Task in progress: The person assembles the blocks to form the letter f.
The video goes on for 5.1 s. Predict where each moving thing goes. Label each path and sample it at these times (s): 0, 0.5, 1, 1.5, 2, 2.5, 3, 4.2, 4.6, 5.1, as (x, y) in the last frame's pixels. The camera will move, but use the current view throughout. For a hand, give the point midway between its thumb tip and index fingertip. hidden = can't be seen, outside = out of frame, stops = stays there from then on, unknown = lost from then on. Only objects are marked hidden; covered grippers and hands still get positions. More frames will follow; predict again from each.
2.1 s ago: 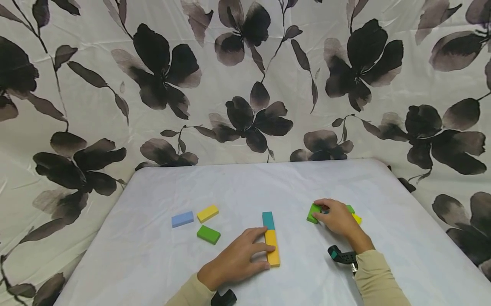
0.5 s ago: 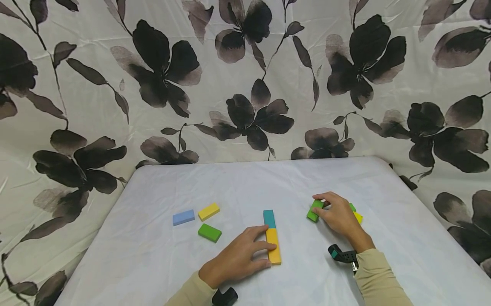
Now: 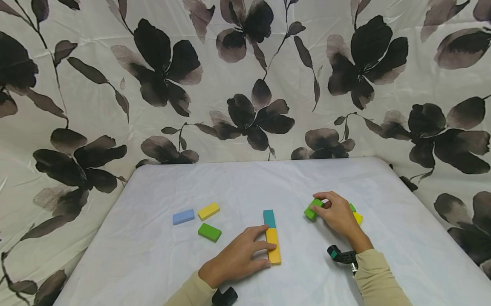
green rectangular block: (313, 209) (309, 208) (308, 207) (305, 206) (300, 208) (297, 208) (296, 208) (291, 211) stops
right hand: (304, 201) (302, 200) (300, 199) (298, 199) (294, 201) (291, 202) (290, 202) (285, 205) stops

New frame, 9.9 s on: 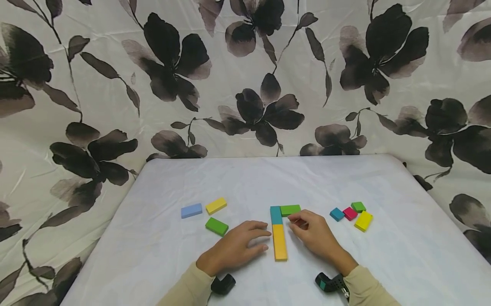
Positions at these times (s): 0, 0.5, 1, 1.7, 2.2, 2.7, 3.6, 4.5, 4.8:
green rectangular block: (217, 227) (217, 227) (217, 227) (217, 227) (216, 227) (216, 228) (217, 229) (230, 222) (240, 218)
left hand: (263, 239) (239, 222) (217, 217) (208, 218) (209, 222) (211, 224) (216, 228) (229, 219) (237, 216)
right hand: (281, 222) (278, 224) (276, 226) (270, 230) (269, 233) stops

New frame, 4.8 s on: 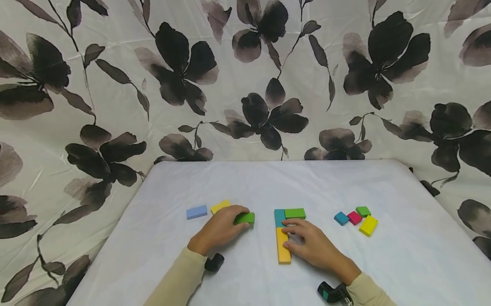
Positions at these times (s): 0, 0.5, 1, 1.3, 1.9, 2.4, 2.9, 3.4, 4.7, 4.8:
green rectangular block: (245, 219) (252, 213) (259, 212) (260, 213) (264, 214) stops
left hand: (242, 218) (250, 213) (256, 212) (258, 212) (261, 213) (259, 213) (255, 213) stops

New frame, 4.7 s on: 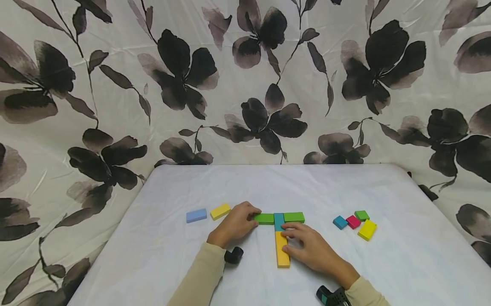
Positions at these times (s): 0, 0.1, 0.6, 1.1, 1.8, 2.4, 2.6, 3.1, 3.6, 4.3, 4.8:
light blue rectangular block: (196, 216) (196, 216) (196, 216) (196, 216) (196, 216) (196, 216) (197, 214) (197, 215) (197, 213) (203, 206) (216, 203)
left hand: (253, 217) (253, 217) (248, 209) (216, 197) (192, 203) (192, 209) (193, 210) (194, 213) (195, 211) (202, 202) (215, 197)

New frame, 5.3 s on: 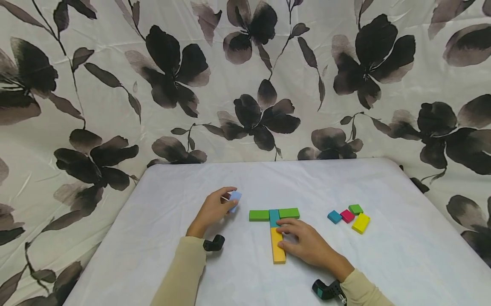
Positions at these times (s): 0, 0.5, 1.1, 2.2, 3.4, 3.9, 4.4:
light blue rectangular block: (233, 200) (251, 201) (261, 199) (267, 195) (270, 197) stops
left hand: (231, 194) (248, 195) (256, 193) (259, 190) (262, 192) stops

